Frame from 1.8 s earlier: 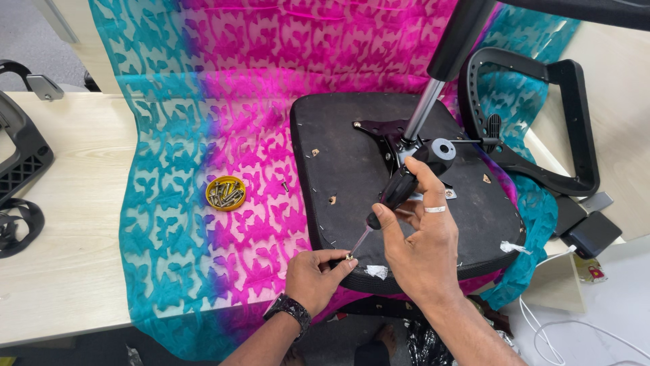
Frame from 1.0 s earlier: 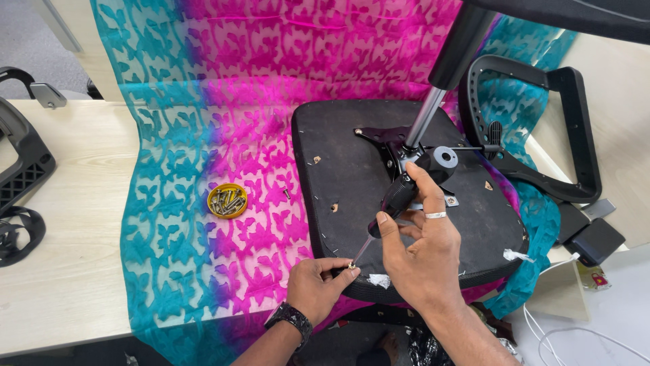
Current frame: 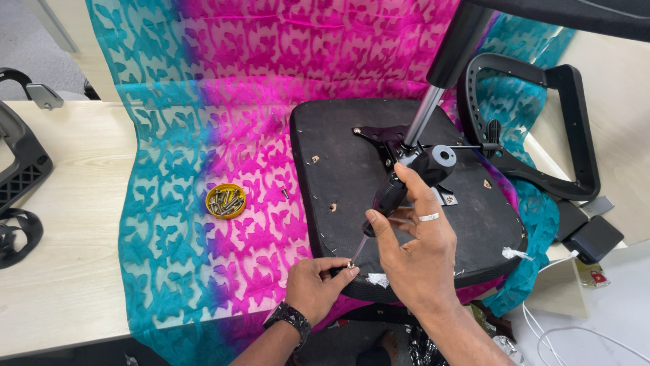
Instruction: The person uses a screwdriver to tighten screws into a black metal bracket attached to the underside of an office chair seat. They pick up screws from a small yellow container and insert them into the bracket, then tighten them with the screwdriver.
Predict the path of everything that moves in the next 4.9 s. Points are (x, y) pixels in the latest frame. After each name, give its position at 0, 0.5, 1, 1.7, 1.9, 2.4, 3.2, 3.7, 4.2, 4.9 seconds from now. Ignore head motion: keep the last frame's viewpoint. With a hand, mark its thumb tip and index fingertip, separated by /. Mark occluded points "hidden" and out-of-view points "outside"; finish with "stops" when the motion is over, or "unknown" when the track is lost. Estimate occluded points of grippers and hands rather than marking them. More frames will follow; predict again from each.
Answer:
right hand: (372, 216)/(399, 166) (374, 220)/(408, 172) (380, 221)/(414, 172) (378, 220)/(415, 172) (377, 221)/(412, 167) (374, 222)/(408, 169) (371, 221)/(406, 167) (366, 220)/(403, 166) (375, 219)/(410, 165) (377, 222)/(413, 168)

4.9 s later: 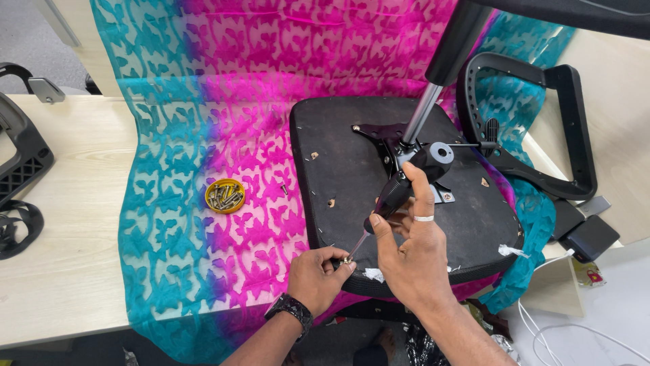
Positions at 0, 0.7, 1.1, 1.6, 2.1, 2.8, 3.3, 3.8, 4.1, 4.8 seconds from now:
right hand: (374, 218)/(409, 164) (378, 218)/(418, 166) (378, 219)/(417, 167) (369, 217)/(401, 166) (368, 219)/(402, 167) (365, 215)/(398, 163) (370, 212)/(399, 162) (369, 207)/(396, 160) (365, 210)/(393, 165) (367, 208)/(391, 165)

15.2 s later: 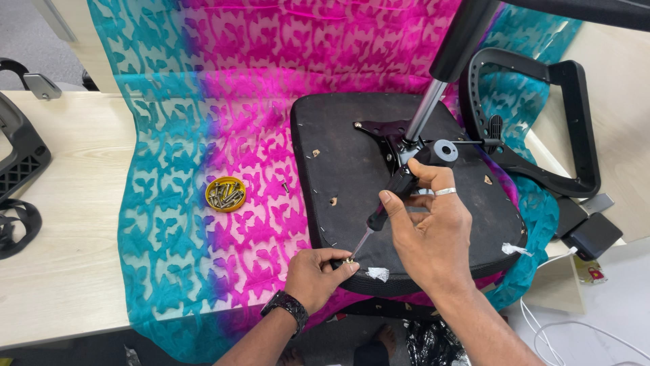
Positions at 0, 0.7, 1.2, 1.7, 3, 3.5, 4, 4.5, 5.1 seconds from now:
black-handled screwdriver: (393, 196) (388, 199) (392, 199) (389, 199) (385, 198) (385, 199) (375, 202) (386, 200) (384, 199)
right hand: (385, 194)/(409, 167) (375, 200)/(400, 174) (381, 197)/(404, 172) (379, 198)/(403, 170) (376, 204)/(400, 172) (372, 203)/(397, 173) (363, 202)/(385, 175) (372, 198)/(394, 172) (373, 200)/(395, 172)

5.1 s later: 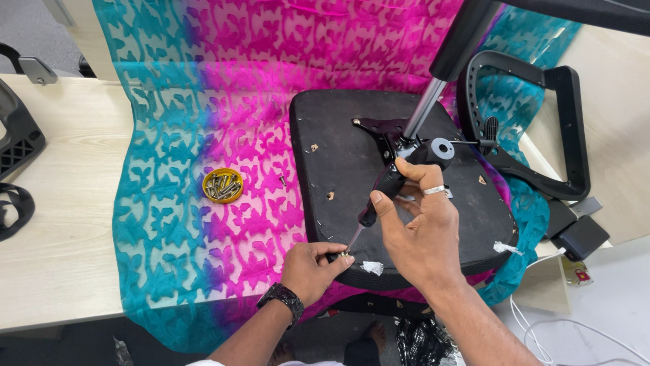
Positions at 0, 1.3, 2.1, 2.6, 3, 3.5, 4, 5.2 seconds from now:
black-handled screwdriver: (384, 192) (380, 195) (374, 196) (381, 197) (380, 200) (378, 204) (381, 201) (374, 197)

